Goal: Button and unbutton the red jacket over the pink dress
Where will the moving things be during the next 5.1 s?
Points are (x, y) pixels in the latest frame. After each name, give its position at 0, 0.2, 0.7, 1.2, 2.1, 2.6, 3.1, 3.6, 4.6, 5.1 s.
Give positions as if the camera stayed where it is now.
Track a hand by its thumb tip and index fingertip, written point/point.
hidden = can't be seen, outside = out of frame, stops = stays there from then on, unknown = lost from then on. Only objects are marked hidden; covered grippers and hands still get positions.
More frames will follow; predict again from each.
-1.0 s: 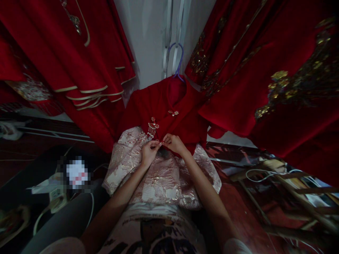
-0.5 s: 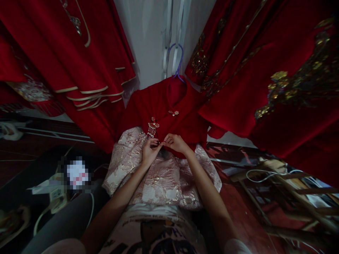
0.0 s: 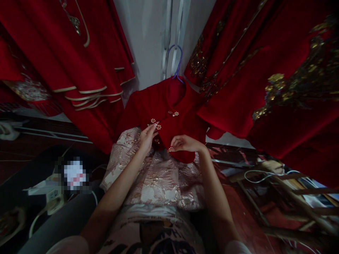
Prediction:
small red jacket with pearl buttons: (167, 119) (167, 119) (169, 119) (171, 119) (171, 120) (165, 112) (169, 103) (170, 124) stops
pink brocade dress: (160, 173) (160, 173) (160, 173) (160, 173) (160, 173) (160, 173) (160, 173) (163, 160) (163, 166) (163, 162)
left hand: (156, 125)/(158, 123) (156, 126)/(157, 124) (175, 116)/(176, 112) (175, 117)/(176, 116) (176, 115)/(176, 116) unknown
right hand: (173, 151)/(172, 148) (171, 151)/(170, 148) (176, 157)/(174, 152) (179, 156)/(177, 152) (176, 127)/(176, 126) (172, 104)/(187, 104) (198, 97)/(205, 105) (208, 101)/(207, 101) (195, 110)/(193, 112) (223, 112)/(222, 111)

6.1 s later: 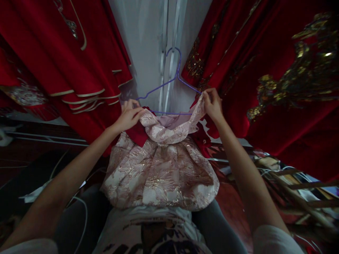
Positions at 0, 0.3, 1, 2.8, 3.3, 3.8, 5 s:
small red jacket with pearl buttons: (168, 127) (168, 127) (168, 127) (158, 114) (160, 111) (167, 110) (166, 118)
pink brocade dress: (164, 162) (163, 161) (163, 160) (162, 171) stops
left hand: (144, 112)/(144, 113) (125, 111)/(127, 112) (151, 93)/(152, 95) (153, 94)/(152, 99) (153, 97)/(153, 98) (157, 97)/(156, 96) (167, 118)/(167, 114)
right hand: (205, 93)/(202, 91) (205, 93)/(202, 91) (204, 93)/(202, 94) (189, 83)/(185, 102) (182, 90)/(183, 97) (216, 100)/(214, 94) (166, 116)/(170, 120)

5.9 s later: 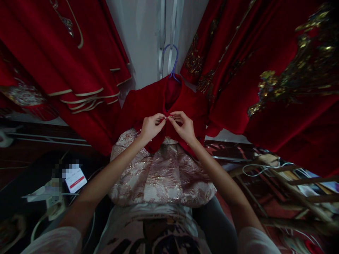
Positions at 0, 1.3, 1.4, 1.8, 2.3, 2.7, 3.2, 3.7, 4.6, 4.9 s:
left hand: (166, 121)/(167, 119) (170, 119)/(174, 119) (170, 120)/(175, 118) (159, 122)/(162, 118) (154, 123)/(149, 121) (152, 120)/(152, 121) (152, 123)/(152, 120) (149, 131)/(150, 127) (154, 143)/(154, 138) (156, 143)/(155, 140)
right hand: (171, 119)/(171, 115) (171, 126)/(173, 108) (170, 131)/(175, 109) (195, 123)/(194, 117) (173, 136)/(172, 132) (156, 124)/(156, 121) (155, 121)/(154, 120) (162, 127)/(161, 125) (167, 140)/(168, 137) (165, 141)/(167, 139)

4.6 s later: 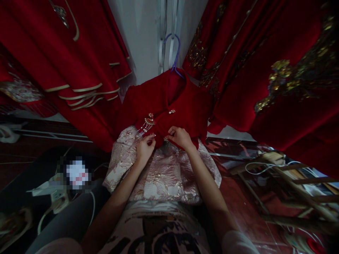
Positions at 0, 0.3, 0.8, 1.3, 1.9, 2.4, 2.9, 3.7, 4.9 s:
left hand: (154, 140)/(155, 135) (156, 140)/(156, 137) (155, 141)/(154, 138) (155, 141)/(155, 138) (153, 141)/(153, 137) (155, 141)/(157, 139) (157, 142)/(156, 140) (152, 127)/(151, 126) (171, 114)/(172, 109)
right hand: (167, 137)/(169, 134) (166, 139)/(168, 136) (158, 137)/(161, 136) (158, 137)/(160, 136) (165, 136)/(168, 132) (161, 142)/(161, 138) (161, 141)/(160, 138) (167, 148)/(167, 145) (175, 152)/(173, 149)

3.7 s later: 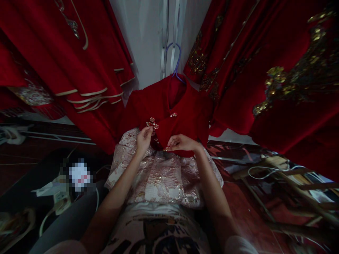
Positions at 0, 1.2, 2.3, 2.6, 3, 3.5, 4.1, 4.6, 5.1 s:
small red jacket with pearl buttons: (167, 116) (168, 117) (168, 118) (168, 117) (166, 111) (169, 103) (170, 125) stops
pink brocade dress: (164, 171) (164, 171) (164, 171) (164, 171) (164, 171) (164, 171) (165, 159) (166, 157) (166, 166)
left hand: (153, 129)/(153, 129) (172, 117)/(173, 113) (174, 115)/(173, 114) (175, 114)/(173, 112) (151, 106)/(150, 108) (158, 94)/(155, 90) (141, 97)/(142, 101) (136, 94)/(137, 98) (151, 121)/(150, 123)
right hand: (168, 150)/(169, 147) (176, 155)/(174, 151) (176, 144)/(174, 141) (178, 118)/(178, 115) (175, 101)/(190, 100) (199, 93)/(204, 91) (216, 90)/(206, 100) (217, 99)/(215, 98) (195, 119)/(193, 118)

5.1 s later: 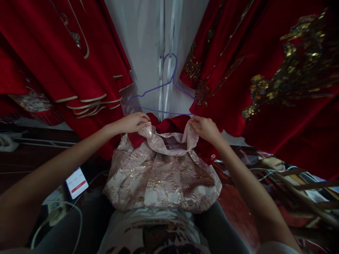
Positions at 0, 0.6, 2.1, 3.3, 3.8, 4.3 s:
left hand: (149, 125)/(148, 128) (165, 126)/(164, 129) (129, 116)/(128, 114) (143, 99)/(143, 98) (135, 118)/(133, 116) unknown
right hand: (191, 123)/(189, 122) (215, 112)/(213, 110) (199, 98)/(199, 98) (199, 98)/(198, 98) (198, 98)/(199, 99) (196, 101)/(198, 102)

